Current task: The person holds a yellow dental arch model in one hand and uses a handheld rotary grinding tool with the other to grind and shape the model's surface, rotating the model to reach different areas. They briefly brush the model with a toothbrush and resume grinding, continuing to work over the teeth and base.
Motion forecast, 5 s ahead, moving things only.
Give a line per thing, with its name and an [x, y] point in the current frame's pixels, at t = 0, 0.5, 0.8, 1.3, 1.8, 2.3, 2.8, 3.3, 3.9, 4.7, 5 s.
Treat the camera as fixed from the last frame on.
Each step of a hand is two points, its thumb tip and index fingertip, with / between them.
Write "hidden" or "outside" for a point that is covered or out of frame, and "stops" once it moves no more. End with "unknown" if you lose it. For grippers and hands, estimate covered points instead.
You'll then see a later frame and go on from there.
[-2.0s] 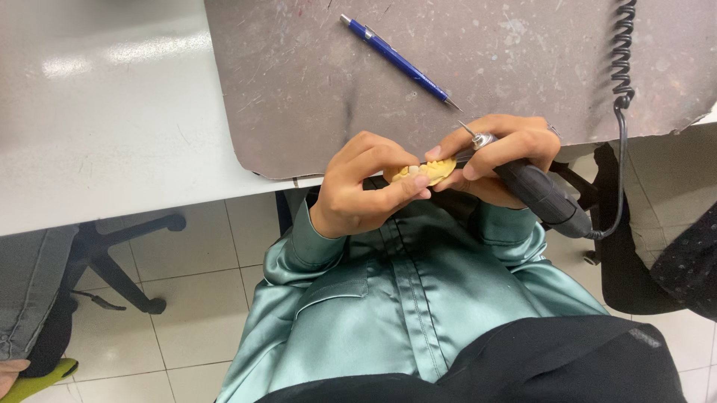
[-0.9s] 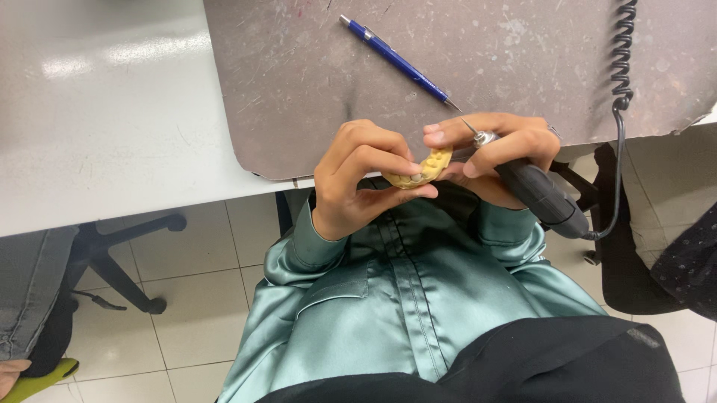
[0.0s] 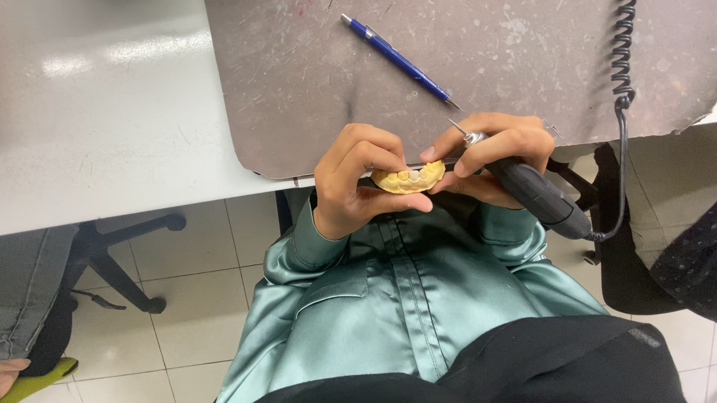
yellow dental arch model: [410, 178] [412, 180] [413, 181] [411, 180] [410, 181] [410, 180] [410, 179] [410, 176] [389, 142] [389, 138] [397, 141]
black corded rotary grinding tool: [531, 189] [531, 192] [530, 192] [527, 191] [526, 192] [526, 190] [525, 190] [524, 188] [515, 180] stops
left hand: [431, 207]/[397, 165] [432, 208]/[408, 157] [432, 209]/[416, 162] [429, 206]/[409, 164] [429, 209]/[409, 162] [428, 207]/[419, 165] [426, 206]/[415, 164] [430, 205]/[412, 163] [419, 162]/[383, 147] [415, 154]/[393, 161] [406, 155]/[399, 162]
right hand: [439, 188]/[462, 163] [443, 193]/[468, 167] [441, 195]/[469, 169] [438, 194]/[465, 169] [440, 194]/[467, 170] [441, 192]/[466, 169] [439, 190]/[464, 166] [435, 184]/[465, 158] [437, 173]/[456, 136] [422, 172]/[450, 139] [421, 171]/[448, 141]

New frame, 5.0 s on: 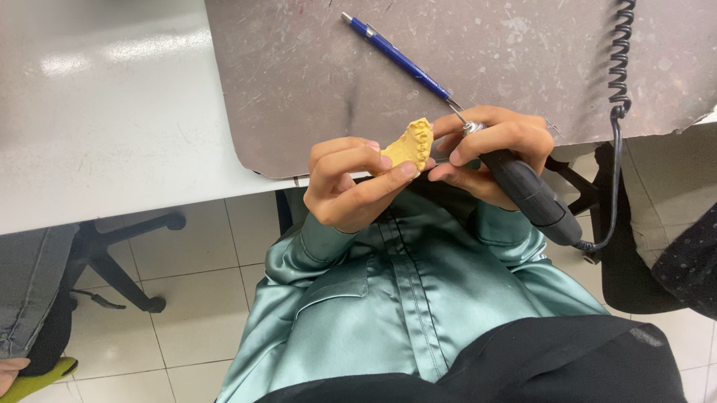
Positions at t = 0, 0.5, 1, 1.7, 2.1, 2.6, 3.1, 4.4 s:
yellow dental arch model: [408, 147] [414, 150] [422, 157] [416, 154] [401, 144] [398, 134] [400, 157] [381, 172]
black corded rotary grinding tool: [523, 187] [522, 184] [525, 182] [522, 182] [515, 180] [498, 174] [500, 178] [500, 182]
left hand: [416, 160]/[411, 169] [416, 163]/[415, 169] [420, 174]/[415, 171] [413, 174]/[406, 171] [412, 167]/[401, 166] [402, 164]/[400, 157] [402, 195]/[368, 131] [390, 178]/[362, 153]
right hand: [430, 177]/[459, 147] [430, 174]/[459, 148] [433, 180]/[463, 149] [430, 177]/[458, 149] [422, 185]/[448, 143] [405, 172]/[429, 136] [416, 184]/[438, 154] [417, 178]/[435, 156]

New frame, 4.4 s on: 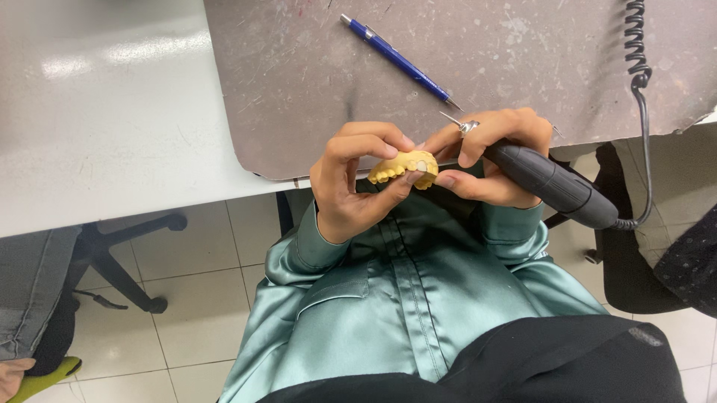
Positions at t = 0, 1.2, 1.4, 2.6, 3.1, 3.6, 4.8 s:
yellow dental arch model: [406, 168] [413, 177] [413, 177] [403, 173] [414, 179] [427, 188] [456, 208]
black corded rotary grinding tool: [541, 178] [547, 177] [547, 177] [541, 179] [552, 191] [563, 202] [590, 224]
left hand: [415, 175]/[387, 147] [420, 170]/[426, 149] [421, 171]/[428, 150] [387, 172]/[411, 144] [396, 157]/[422, 163] [415, 168]/[435, 170] [451, 189]/[463, 193]
right hand: [444, 175]/[467, 150] [452, 176]/[468, 154] [453, 175]/[469, 155] [494, 188]/[466, 160] [458, 184]/[473, 164] [466, 196]/[488, 181] [494, 219]/[515, 205]

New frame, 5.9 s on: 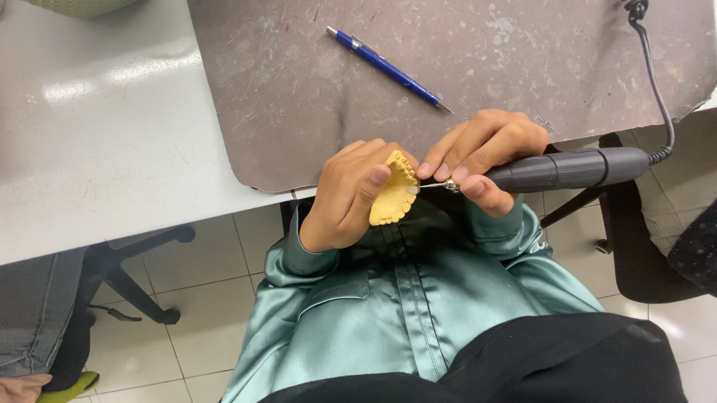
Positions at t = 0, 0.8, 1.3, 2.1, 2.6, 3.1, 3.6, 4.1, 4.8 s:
yellow dental arch model: [395, 188] [329, 198] [334, 207] [346, 187] [352, 194] [352, 200] stops
black corded rotary grinding tool: [549, 171] [550, 176] [556, 185] [574, 166] [572, 182] [561, 198] stops
left hand: [381, 163]/[412, 175] [290, 169]/[351, 172] [297, 176]/[356, 181] [301, 158]/[366, 158] [316, 167]/[373, 162] [319, 171]/[368, 165] [316, 169]/[373, 169] stops
right hand: [468, 177]/[468, 168] [419, 163]/[425, 168] [421, 172]/[428, 180] [475, 145]/[462, 153] [462, 153]/[453, 160] [436, 175]/[445, 174] [434, 168]/[448, 170] [430, 176]/[443, 174] [432, 184]/[444, 179]

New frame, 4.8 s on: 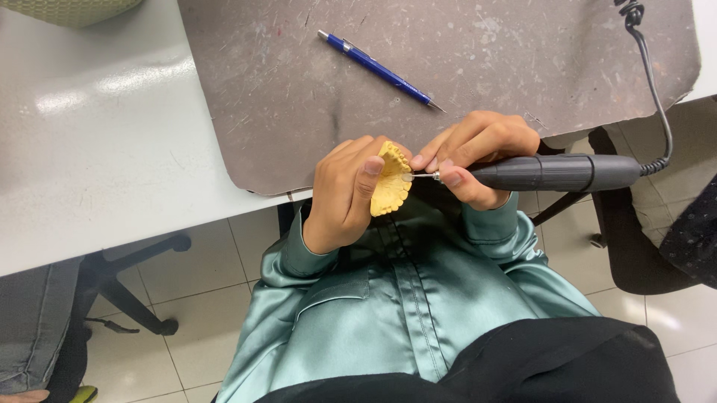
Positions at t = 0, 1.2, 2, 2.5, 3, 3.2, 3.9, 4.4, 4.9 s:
yellow dental arch model: [391, 179] [392, 182] [392, 183] [389, 189] [384, 194] [385, 195] [381, 189] [393, 220] [393, 221]
black corded rotary grinding tool: [538, 174] [535, 181] [533, 180] [538, 175] [542, 173] [541, 173] [525, 245] [519, 271] [514, 277]
left hand: [372, 154]/[403, 162] [372, 159]/[404, 164] [374, 159]/[406, 166] [377, 174]/[402, 173] [400, 187]/[394, 175] [405, 189]/[397, 177] [393, 193]/[364, 172] [407, 228]/[375, 203] [419, 230]/[382, 210]
right hand: [447, 166]/[456, 163] [445, 169]/[454, 164] [444, 170]/[454, 165] [475, 164]/[479, 156] [490, 154]/[489, 145] [487, 155]/[486, 147] [456, 221]/[479, 201] [446, 233]/[472, 220] [439, 240]/[455, 229]

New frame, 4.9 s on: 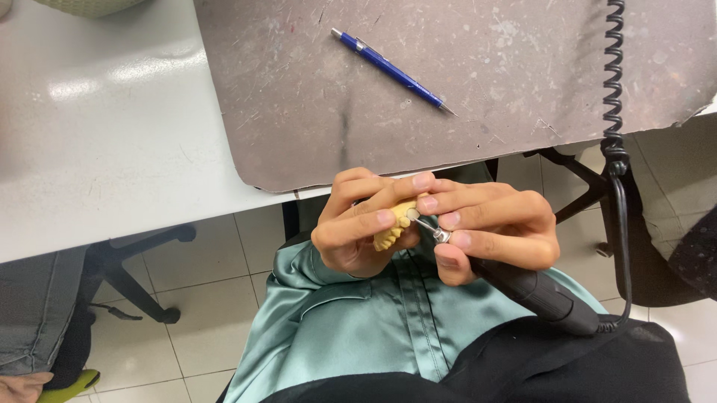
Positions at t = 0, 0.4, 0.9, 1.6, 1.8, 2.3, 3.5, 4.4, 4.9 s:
black corded rotary grinding tool: [520, 283] [519, 285] [518, 283] [518, 281] [518, 281] [514, 277] [507, 277] stops
left hand: [425, 230]/[388, 209] [425, 231]/[388, 217] [427, 230]/[390, 218] [425, 227]/[388, 217] [424, 224]/[386, 217] [423, 223]/[385, 229] [406, 240]/[382, 237] [414, 238]/[382, 233] [407, 241]/[383, 233]
right hand: [444, 241]/[461, 231] [446, 250]/[459, 237] [444, 246]/[460, 233] [444, 246]/[462, 233] [445, 246]/[460, 232] [451, 252]/[472, 233] [439, 258]/[452, 238] stops

